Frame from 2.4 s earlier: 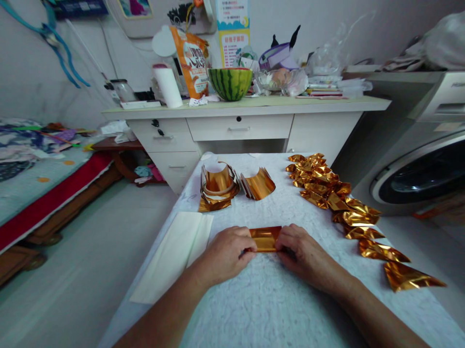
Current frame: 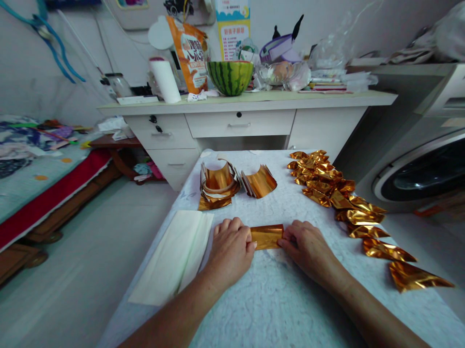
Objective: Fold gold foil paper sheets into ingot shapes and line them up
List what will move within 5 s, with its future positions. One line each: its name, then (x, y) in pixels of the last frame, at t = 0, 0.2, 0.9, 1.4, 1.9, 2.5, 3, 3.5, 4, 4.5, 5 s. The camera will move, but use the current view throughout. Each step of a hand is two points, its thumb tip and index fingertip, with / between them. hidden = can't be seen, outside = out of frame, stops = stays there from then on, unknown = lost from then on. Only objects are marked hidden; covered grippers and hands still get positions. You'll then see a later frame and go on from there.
left hand: (253, 244)/(249, 246) (252, 242)/(249, 246) (253, 242)/(250, 246) (248, 244)/(257, 244) (255, 246)/(260, 252) (251, 245)/(254, 246) (250, 246)/(253, 247) (249, 246)/(253, 247) (247, 248)/(252, 249) (254, 245)/(250, 223) (255, 248)/(254, 217)
right hand: (281, 240)/(287, 246) (281, 239)/(287, 246) (281, 237)/(286, 246) (281, 238)/(286, 244) (280, 236)/(278, 242) (264, 243)/(272, 243) (264, 244)/(271, 239) (279, 241)/(282, 232) (290, 237)/(288, 232) (281, 239)/(283, 234) (282, 239)/(278, 228)

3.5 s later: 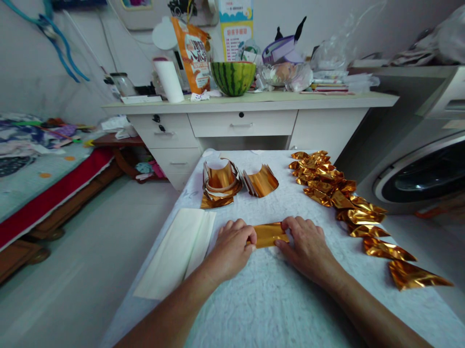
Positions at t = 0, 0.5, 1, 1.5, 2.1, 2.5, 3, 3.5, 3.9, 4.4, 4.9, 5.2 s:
gold foil paper sheet with white backing: (267, 235) (267, 234) (266, 236) (269, 230) (270, 228) (273, 224) (271, 224) (273, 229) (276, 220) (271, 216) (264, 214) (272, 219)
left hand: (251, 245)/(254, 246) (249, 246)/(254, 247) (256, 243)/(252, 221) (256, 246)/(256, 216) (263, 235)/(265, 225) (256, 230)/(255, 212) (256, 233)/(256, 229) (252, 228)/(253, 223) (261, 235)/(263, 234) (281, 254)/(285, 230) (267, 232)/(266, 232) (259, 226)/(263, 223)
right hand: (280, 239)/(283, 231) (291, 236)/(289, 231) (282, 238)/(284, 233) (283, 237)/(279, 227) (282, 236)/(275, 232) (289, 228)/(285, 228) (289, 227)/(292, 228) (291, 228)/(292, 231) (300, 225)/(299, 227) (279, 236)/(276, 228) (278, 247)/(262, 224) (282, 239)/(270, 230)

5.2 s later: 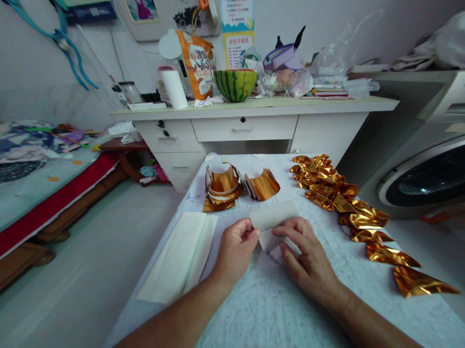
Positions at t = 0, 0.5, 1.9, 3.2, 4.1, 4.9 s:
gold foil paper sheet with white backing: (274, 223) (276, 234) (276, 246) (272, 241) (273, 237) (269, 238)
left hand: (261, 230)/(265, 227) (256, 233)/(249, 218) (265, 255)/(275, 250) (265, 257)/(271, 252) (263, 244)/(265, 253) (256, 243)/(251, 230)
right hand: (284, 244)/(272, 234) (292, 222)/(293, 221) (291, 270)/(279, 239) (284, 267)/(277, 250) (287, 238)/(282, 246) (286, 238)/(288, 229)

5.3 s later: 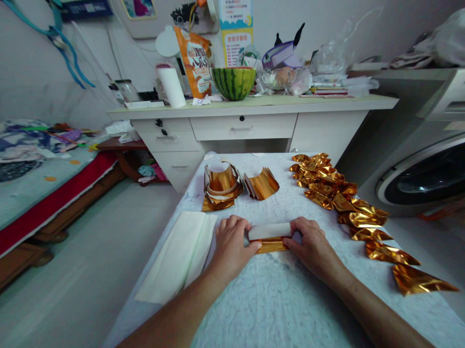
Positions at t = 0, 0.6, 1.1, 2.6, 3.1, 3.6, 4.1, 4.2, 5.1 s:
gold foil paper sheet with white backing: (270, 238) (277, 235) (278, 233) (281, 239) (282, 243) (282, 241) (276, 231) (276, 231) (269, 234)
left hand: (256, 242)/(251, 232) (266, 244)/(259, 244) (263, 240)/(260, 244) (266, 241)/(265, 246) (271, 248)/(268, 255) (269, 247)/(268, 251) (257, 231)/(258, 237) (256, 230)/(256, 237) (252, 236)/(250, 240)

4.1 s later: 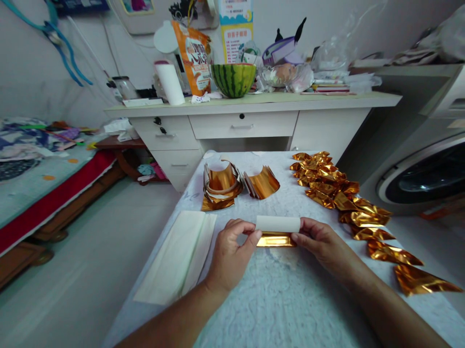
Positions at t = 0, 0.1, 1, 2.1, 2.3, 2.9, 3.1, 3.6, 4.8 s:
gold foil paper sheet with white backing: (277, 231) (276, 231) (270, 234) stops
left hand: (258, 231)/(258, 237) (257, 230)/(256, 236) (252, 235)/(250, 240) (253, 234)/(259, 228) (265, 244)/(269, 244) (283, 277)/(271, 246) (282, 275)/(270, 245) (281, 277)/(271, 246) (281, 274)/(273, 250)
right hand: (289, 234)/(290, 235) (290, 233)/(293, 236) (287, 234)/(285, 235) (286, 234)/(282, 234) (285, 234)/(281, 236) (279, 236)/(278, 239) (279, 237)/(279, 239) (273, 239)/(281, 237) (282, 237)/(281, 238)

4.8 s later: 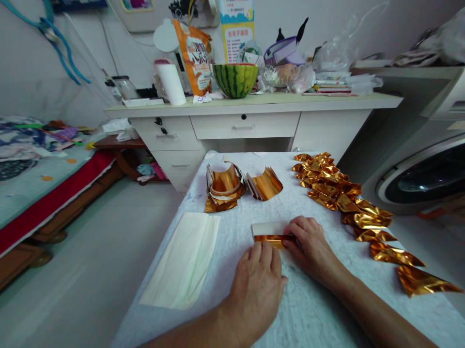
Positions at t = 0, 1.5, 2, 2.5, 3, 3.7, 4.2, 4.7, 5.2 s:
left hand: (286, 276)/(277, 251) (287, 277)/(277, 247) (286, 277)/(275, 248) (284, 277)/(272, 247) (278, 279)/(264, 251) (276, 279)/(262, 250) (275, 280)/(269, 249) (277, 268)/(274, 255) (269, 242)/(271, 245)
right hand: (286, 239)/(284, 239) (283, 235)/(281, 240) (282, 235)/(280, 240) (280, 236)/(278, 242) (270, 243)/(277, 241) (290, 239)/(289, 228) (297, 240)/(296, 236) (293, 246)/(280, 238) (290, 243)/(281, 238)

